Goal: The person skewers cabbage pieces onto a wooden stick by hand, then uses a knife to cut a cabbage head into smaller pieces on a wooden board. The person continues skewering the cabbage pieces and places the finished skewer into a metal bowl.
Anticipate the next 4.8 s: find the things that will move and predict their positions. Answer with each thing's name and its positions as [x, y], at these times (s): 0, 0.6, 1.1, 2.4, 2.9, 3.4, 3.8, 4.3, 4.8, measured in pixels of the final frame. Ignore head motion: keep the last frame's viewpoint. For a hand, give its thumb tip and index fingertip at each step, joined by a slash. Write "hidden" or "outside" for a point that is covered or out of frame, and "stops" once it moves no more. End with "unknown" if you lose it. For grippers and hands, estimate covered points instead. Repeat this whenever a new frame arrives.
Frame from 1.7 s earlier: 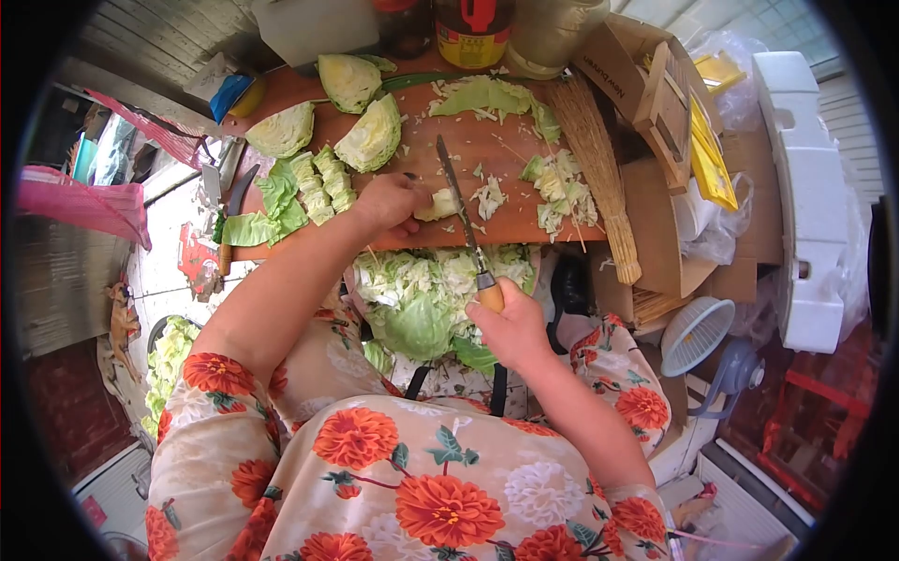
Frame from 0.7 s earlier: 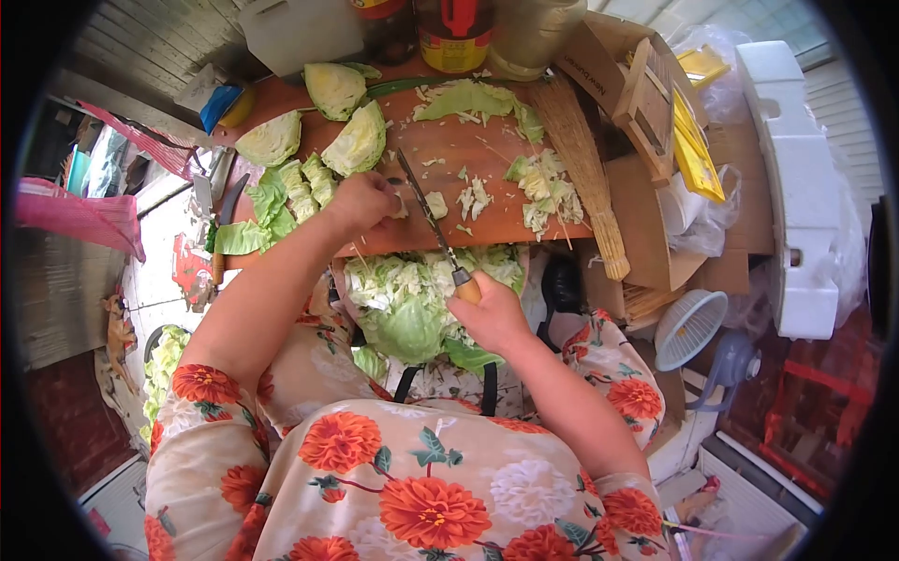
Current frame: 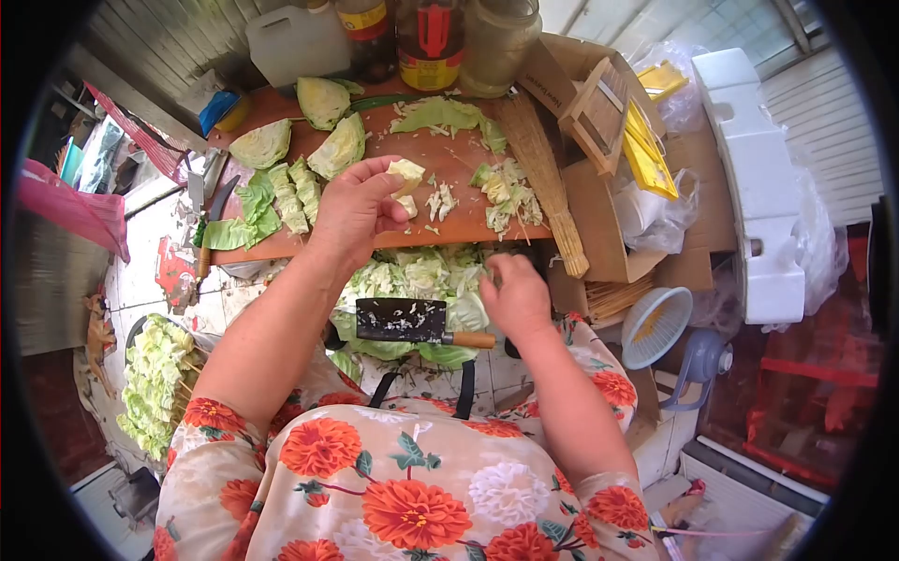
wooden skewer of cabbage pieces: [503, 192] [503, 192] [491, 186] [413, 196] [441, 180] [431, 195] [411, 199] [424, 196] [427, 182]
small pale cabbage chunk: [406, 175] [403, 162] [379, 158] [394, 149] [428, 136] [413, 156] [391, 161] [407, 157] [413, 142]
small pale cabbage piece: [407, 206] [407, 206] [407, 206] [407, 206] [407, 206] [391, 137] [363, 124] [390, 130] [392, 117]
left hand: [398, 177]/[398, 163] [394, 168]/[400, 156] [372, 160]/[375, 154] [379, 148]/[390, 142] [401, 199]/[394, 192] [398, 145]/[395, 134] [374, 135]/[368, 120] [390, 138]/[394, 129] [397, 131]/[398, 116]
right hand: [485, 279]/[494, 265] [547, 188]/[555, 182] [512, 216]/[517, 218] [433, 245]/[437, 246] [461, 234]/[461, 233] [458, 250]/[459, 252] [440, 258]/[443, 257] [446, 256]/[450, 259] [447, 249]/[449, 250]

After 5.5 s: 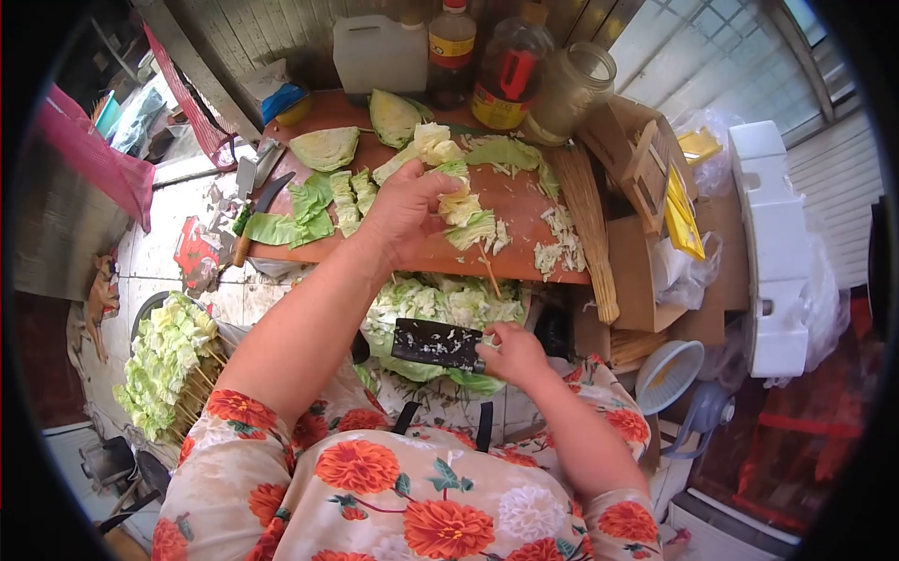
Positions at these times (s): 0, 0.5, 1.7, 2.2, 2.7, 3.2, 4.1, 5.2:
cleaver with wooden handle: [444, 346] [446, 351] [432, 396] [431, 402] [429, 391] [442, 391] [411, 409] [428, 390]
wooden skewer of cabbage pieces: [458, 196] [390, 205] [365, 342] [365, 348] [382, 353] [355, 355] [354, 359] [373, 347]
left hand: [456, 185]/[454, 165] [392, 216]/[380, 181] [396, 374]/[380, 341] [405, 381]/[396, 345] [402, 398]/[401, 353] [377, 389]/[372, 347] [409, 390]/[401, 382] [396, 379]/[390, 346]
right hand: [481, 348]/[491, 335] [496, 384]/[497, 369] [459, 453]/[470, 445] [453, 462]/[462, 452] [451, 453]/[459, 445] [463, 447]/[472, 445] [452, 463]/[463, 455] [454, 452]/[465, 446]

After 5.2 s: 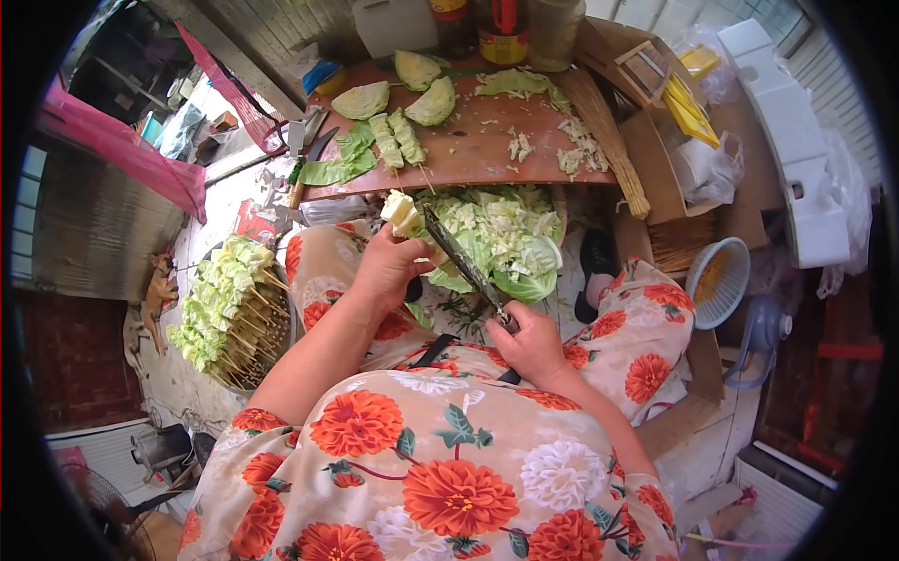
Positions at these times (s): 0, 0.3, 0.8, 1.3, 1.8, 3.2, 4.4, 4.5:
cleaver with wooden handle: [462, 261] [451, 274] [484, 260] [479, 252] [488, 245] [509, 177] [516, 137] [513, 136]
wooden skewer of cabbage pieces: [410, 224] [398, 224] [398, 226] [299, 216] [366, 141] [396, 131] stops
cabbage wedge: [431, 104] [431, 104] [431, 104] [431, 104] [431, 104] [449, 106] [493, 147] [493, 147]
left hand: [430, 243]/[424, 220] [437, 240]/[440, 234] [406, 234]/[397, 214] [283, 225]/[299, 200] [364, 131]/[364, 136] [446, 110]/[431, 94] [491, 138]/[486, 130] [492, 138]/[485, 127]
right hand: [492, 325]/[504, 322] [490, 329]/[504, 322] [505, 321]/[521, 328] [490, 318]/[499, 318] [492, 309]/[500, 312] [517, 224]/[524, 233] [526, 165]/[539, 190] [524, 166]/[536, 190]

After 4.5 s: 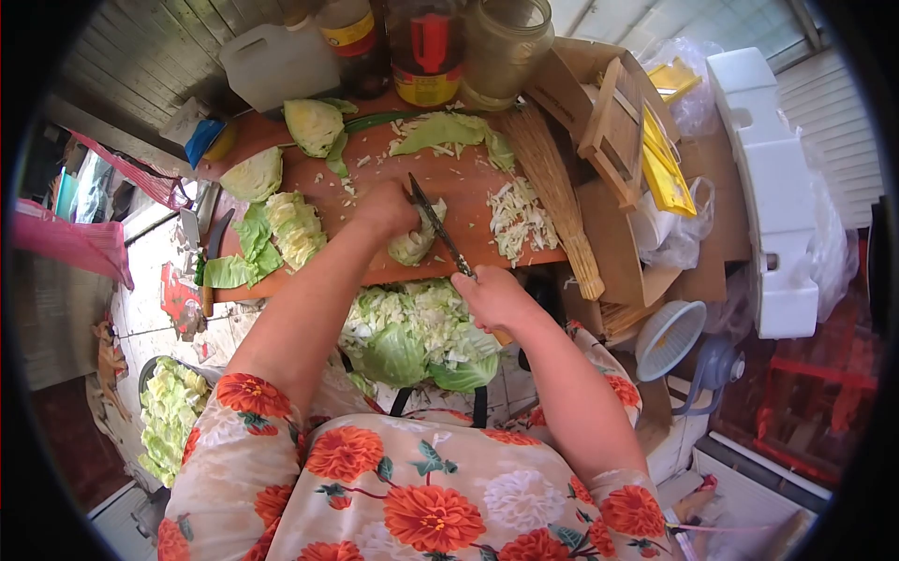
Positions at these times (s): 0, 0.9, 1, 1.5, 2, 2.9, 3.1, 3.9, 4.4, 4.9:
cleaver with wooden handle: [441, 231] [452, 221] [438, 230] [436, 239] [421, 229] [449, 241] [449, 240] [470, 216] [434, 233] [408, 252]
cabbage wedge: [416, 236] [419, 233] [418, 232] [416, 236] [386, 232] [360, 220] [360, 220] [360, 220] [369, 225] [403, 226]
cut cabbage slab: hidden hidden hidden hidden [430, 222] [443, 218] [444, 217] [449, 195] [474, 209] [474, 209]
left hand: [414, 224]/[404, 204] [413, 225]/[393, 205] [414, 224]/[392, 204] [414, 225]/[398, 206] [393, 219]/[373, 200] [432, 234]/[424, 211] [429, 233]/[425, 212] [439, 205]/[438, 184] [353, 231]/[346, 209] [393, 229]/[377, 219]
right hand: [456, 281]/[471, 299] [464, 276]/[474, 293] [457, 286]/[477, 300] [455, 290]/[474, 306] [437, 277]/[455, 287] [457, 300]/[467, 318] [458, 296]/[471, 310] [467, 265]/[470, 284] [437, 295]/[448, 311] [421, 313]/[438, 323]

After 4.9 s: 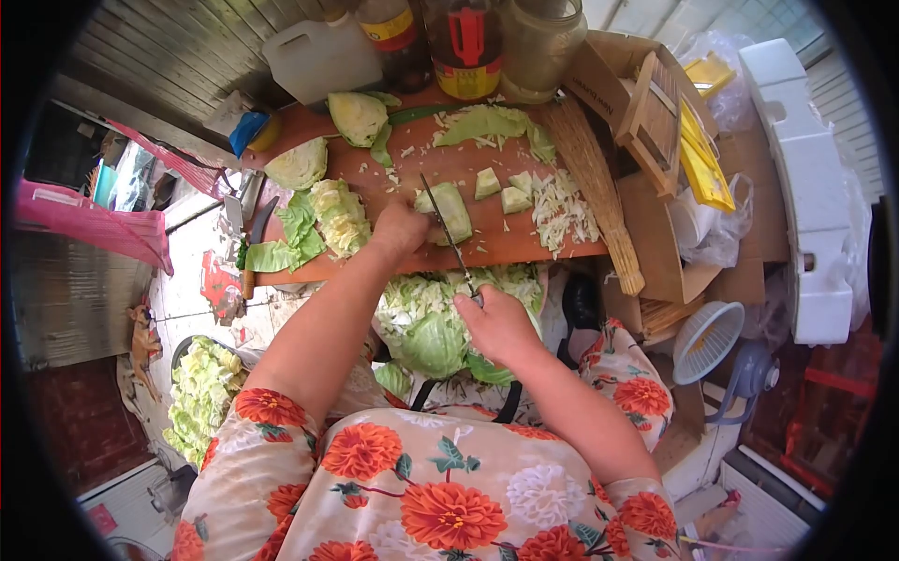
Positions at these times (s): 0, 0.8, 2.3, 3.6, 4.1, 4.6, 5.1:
cleaver with wooden handle: [449, 238] [440, 209] [483, 236] [475, 229] [471, 218] [490, 194] [474, 208]
cabbage wedge: [445, 215] [446, 210] [398, 202] [398, 202] [398, 202] [398, 202] [411, 225]
cut cabbage strip: hidden hidden [475, 212] [463, 209] [454, 205] [464, 181] [463, 184]
left hand: [436, 216]/[420, 207] [438, 216]/[416, 205] [464, 229]/[460, 213] [458, 227]/[452, 212] [450, 219]/[445, 201] [447, 193]/[449, 172] [390, 222]/[418, 204]
right hand: [460, 298]/[477, 310] [450, 261]/[470, 272] [499, 291]/[518, 299] [489, 282]/[505, 296] [479, 266]/[494, 283] [491, 257]/[495, 277] [480, 277]/[486, 287]

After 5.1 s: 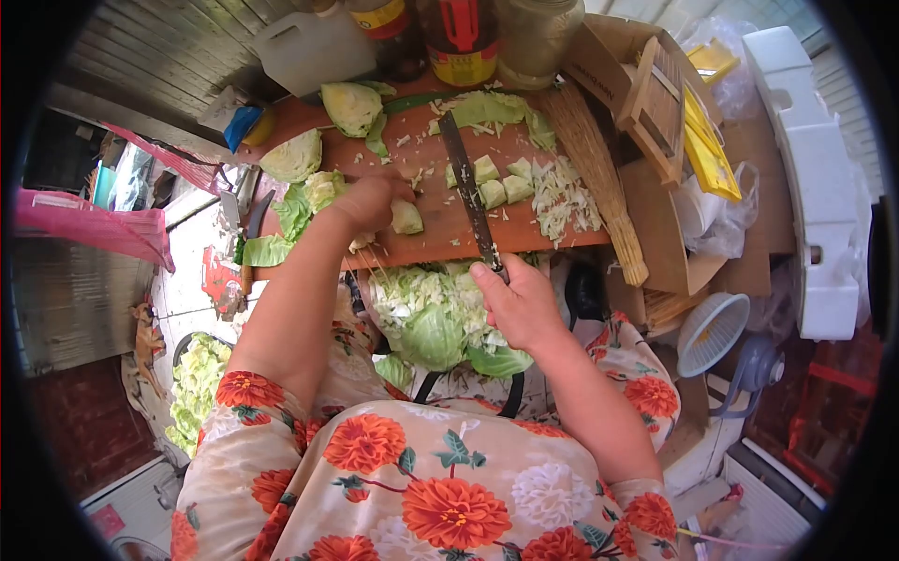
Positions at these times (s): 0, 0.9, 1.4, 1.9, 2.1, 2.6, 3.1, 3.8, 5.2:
cleaver with wooden handle: [469, 196] [449, 239] [443, 227] [448, 238] [444, 237] [436, 220] [445, 216] [428, 222] [453, 336]
cabbage wedge: [405, 216] [427, 232] [425, 229] [428, 206] [426, 205] [414, 210] [416, 205] [400, 204] [407, 274]
left hand: [386, 213]/[414, 194] [435, 228]/[422, 238] [434, 227]/[422, 233] [423, 204]/[417, 203] [421, 204]/[416, 207] [420, 205]/[411, 204] [415, 205]/[412, 204] [413, 210]/[409, 203] [415, 211]/[419, 190]
right hand: [476, 269]/[484, 279] [449, 297]/[455, 316] [436, 286]/[445, 300] [454, 301]/[467, 314] [456, 301]/[476, 312] [453, 273]/[471, 281] [459, 272]/[474, 287] [453, 277]/[473, 287] [502, 361]/[503, 351]

